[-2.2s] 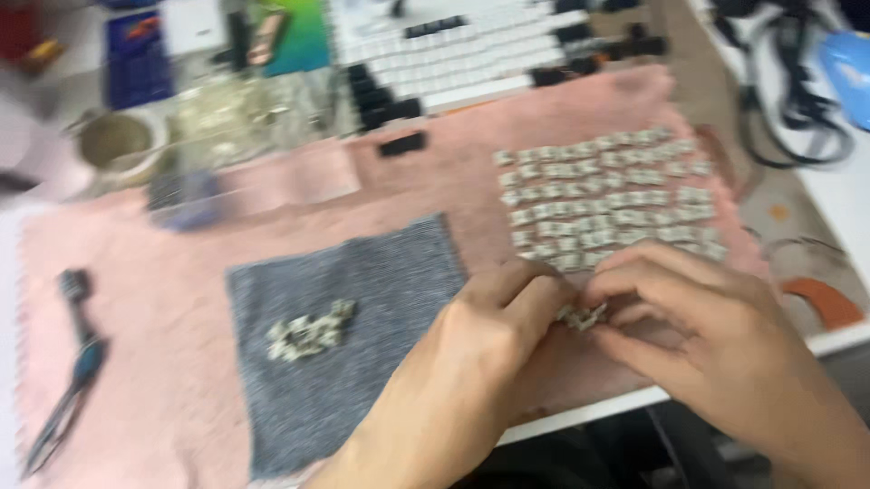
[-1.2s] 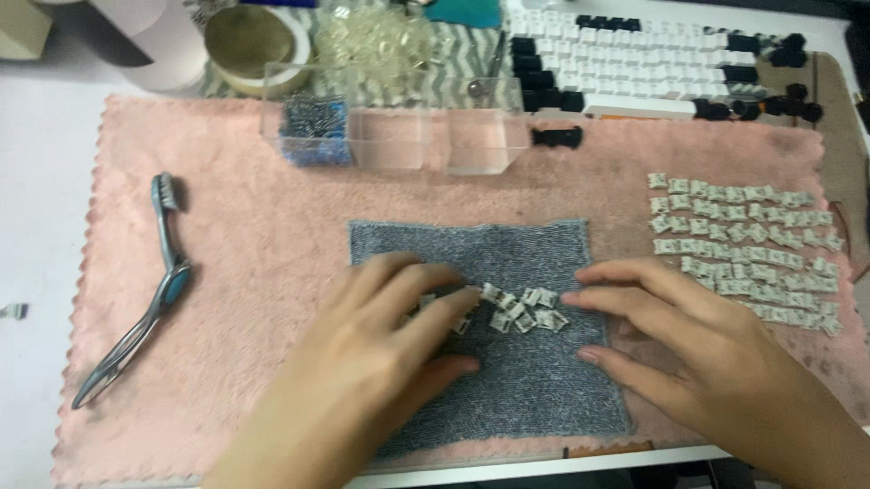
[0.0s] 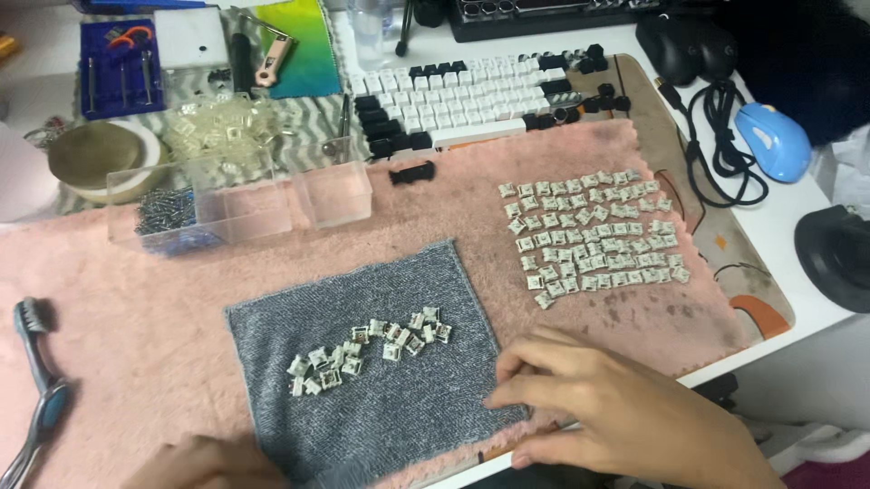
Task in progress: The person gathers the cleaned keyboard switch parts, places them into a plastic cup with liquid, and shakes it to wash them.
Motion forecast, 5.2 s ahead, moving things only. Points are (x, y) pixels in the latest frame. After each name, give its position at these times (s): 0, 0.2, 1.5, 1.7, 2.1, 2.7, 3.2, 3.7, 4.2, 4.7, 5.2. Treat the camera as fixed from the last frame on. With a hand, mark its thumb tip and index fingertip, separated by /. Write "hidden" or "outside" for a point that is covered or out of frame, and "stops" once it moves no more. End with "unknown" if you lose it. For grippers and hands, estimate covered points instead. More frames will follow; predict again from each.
grey cloth: (370, 367) (367, 352) (365, 361) (367, 374) (359, 332) (364, 372) (363, 343) (371, 386) (360, 382) (368, 380) (377, 321)
bunch of white switch housings: (411, 334) (411, 334) hidden hidden hidden hidden (370, 353) hidden hidden hidden hidden
left hand: (270, 477)/(285, 483) (262, 455)/(255, 442) (240, 414)/(240, 333) (262, 438)/(265, 374) (262, 373)/(258, 360) (255, 440)/(259, 405) (282, 393)/(276, 342) (273, 471)/(274, 479) (296, 474)/(280, 412) (252, 443)/(257, 399) (264, 395)/(264, 367)
right hand: (514, 461)/(492, 420) (506, 412)/(494, 411) (480, 357)/(443, 318) (478, 372)/(452, 348) (450, 310)/(450, 290) (470, 349)/(488, 355) (434, 329)/(420, 292) (491, 378)/(467, 395) (462, 406)/(436, 362) (475, 366)/(463, 333) (476, 345)/(455, 319)

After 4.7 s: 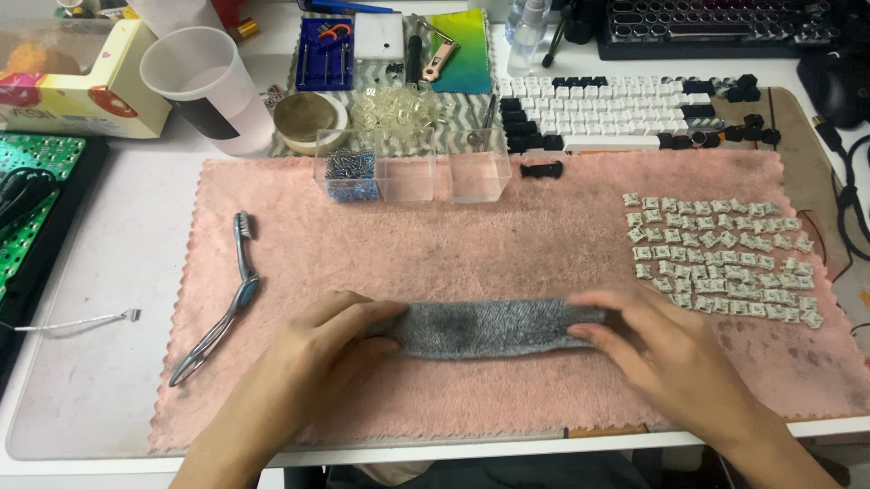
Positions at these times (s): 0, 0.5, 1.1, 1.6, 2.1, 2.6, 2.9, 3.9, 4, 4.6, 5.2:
grey cloth: (487, 329) (508, 278) (494, 298) (479, 312) (522, 254) (502, 305) (482, 306) (533, 265) (484, 311) (480, 289) (487, 293)
left hand: (393, 349)/(402, 316) (412, 312)/(416, 290) (414, 301)/(414, 284) (404, 322)/(392, 329) (412, 301)/(396, 292) (418, 301)/(409, 294) (409, 300)/(402, 301) (399, 290)/(386, 290) stops
right hand: (581, 343)/(577, 310) (592, 320)/(577, 292) (586, 332)/(567, 303) (594, 313)/(584, 310) (614, 286)/(606, 268) (599, 302)/(585, 297) (597, 288)/(582, 279) (700, 260)/(702, 276) (608, 303)/(591, 297) (622, 287)/(601, 281) (610, 288)/(590, 288)

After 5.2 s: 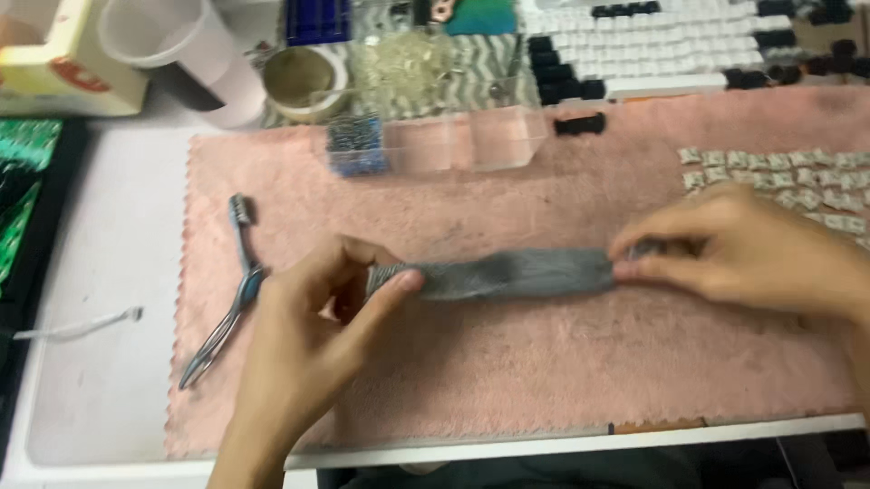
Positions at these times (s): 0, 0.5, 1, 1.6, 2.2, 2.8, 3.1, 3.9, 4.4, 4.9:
grey cloth: (510, 274) (552, 242) (519, 271) (506, 293) (503, 306) (508, 285) (495, 287) (495, 308) stops
translucent plastic cup: (183, 57) (183, 57) (183, 57) (183, 57) (183, 57) (183, 57) (183, 57) (183, 57) (183, 57) (131, 46)
bunch of white switch housings: hidden hidden hidden hidden hidden (520, 302) (520, 302) (520, 302) (538, 313) (535, 310)
left hand: (411, 282)/(397, 290) (411, 283)/(398, 286) (412, 295)/(395, 302) (401, 295)/(387, 311) (424, 353)/(414, 310) (413, 244)/(408, 226) (442, 344)/(424, 338) (221, 228)/(150, 191) (230, 60)/outside (176, 51)/outside
right hand: (656, 264)/(631, 264) (727, 252)/(701, 239) (660, 236)/(622, 223) (626, 297)/(610, 280) (609, 351)/(589, 308) (594, 246)/(577, 217) (594, 341)/(587, 323) (548, 372)/(523, 271) (525, 349)/(513, 280) (535, 344)/(515, 280)

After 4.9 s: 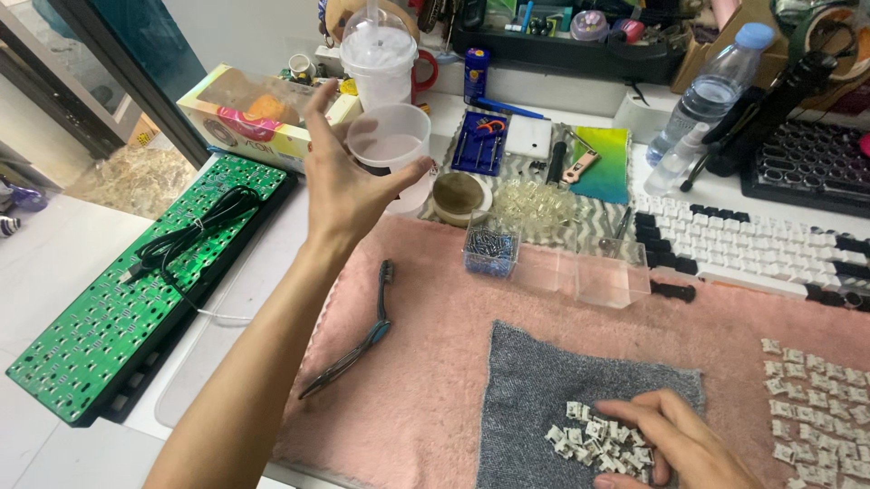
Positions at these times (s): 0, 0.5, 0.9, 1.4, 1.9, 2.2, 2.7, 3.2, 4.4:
translucent plastic cup: (391, 156) (397, 232) (422, 309) (433, 361) (435, 335) (434, 334) (436, 332) (441, 336) (439, 346)
bunch of white switch housings: (609, 446) (615, 449) (638, 462) (657, 474) (650, 390) (460, 320) (442, 344) (442, 344) hidden
left hand: (427, 170)/(338, 90) (424, 267)/(330, 123) (447, 387)/(366, 220) (441, 431)/(386, 293) (461, 407)/(388, 272) (440, 429)/(362, 283) (438, 419)/(368, 284) (459, 404)/(389, 265) (455, 414)/(392, 278)
right hand: (604, 480)/(594, 410) (599, 471)/(597, 433) (617, 483)/(609, 447) outside/(627, 457) (636, 423)/(611, 374) (441, 348)/(428, 331) (526, 348)/(490, 317) (545, 466)/(539, 418) (489, 359)/(474, 333)

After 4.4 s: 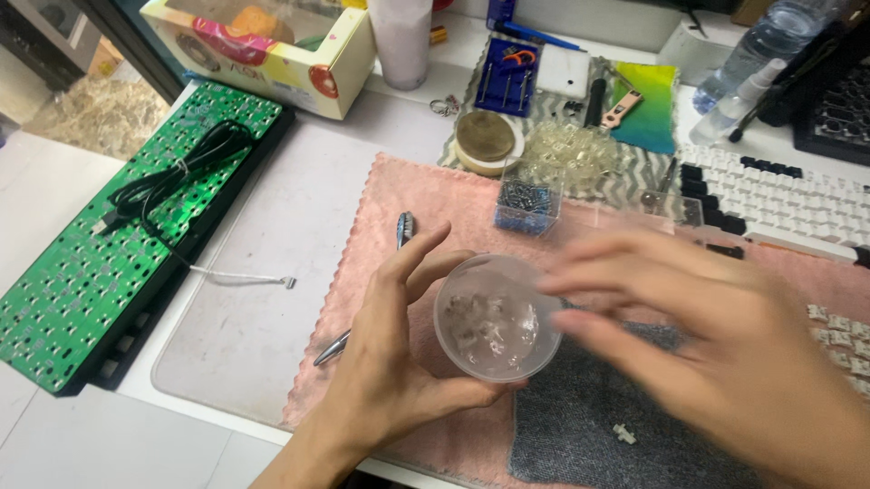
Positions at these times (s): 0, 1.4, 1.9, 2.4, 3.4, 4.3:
translucent plastic cup: (496, 319) (466, 248) (442, 234) stops
bunch of white switch housings: hidden hidden (860, 452) (827, 433) (858, 448) outside
left hand: (515, 396)/(441, 238) (485, 298)/(434, 183) unknown
right hand: (565, 338)/(543, 306) outside (836, 482)/(817, 432) (810, 464)/(788, 418) (854, 475)/(823, 426) (864, 474)/(866, 449)

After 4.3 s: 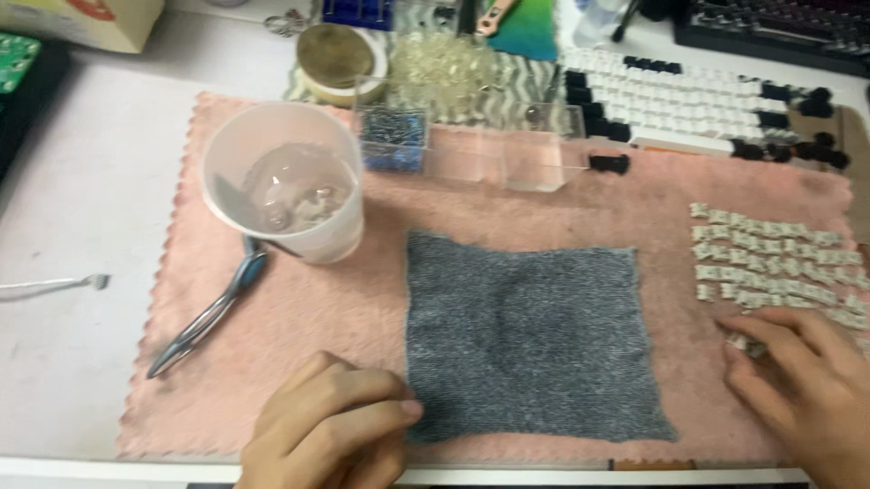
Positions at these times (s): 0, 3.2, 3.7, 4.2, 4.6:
bunch of white switch housings: (745, 345) (464, 320) stops
bunch of white switch housings: hidden (779, 335) (785, 345) (780, 352) (623, 332)
right hand: (732, 356)/(733, 334) (764, 361)/(735, 321) (764, 369)/(740, 331) (775, 376)/(754, 345) (630, 370)/(598, 323)

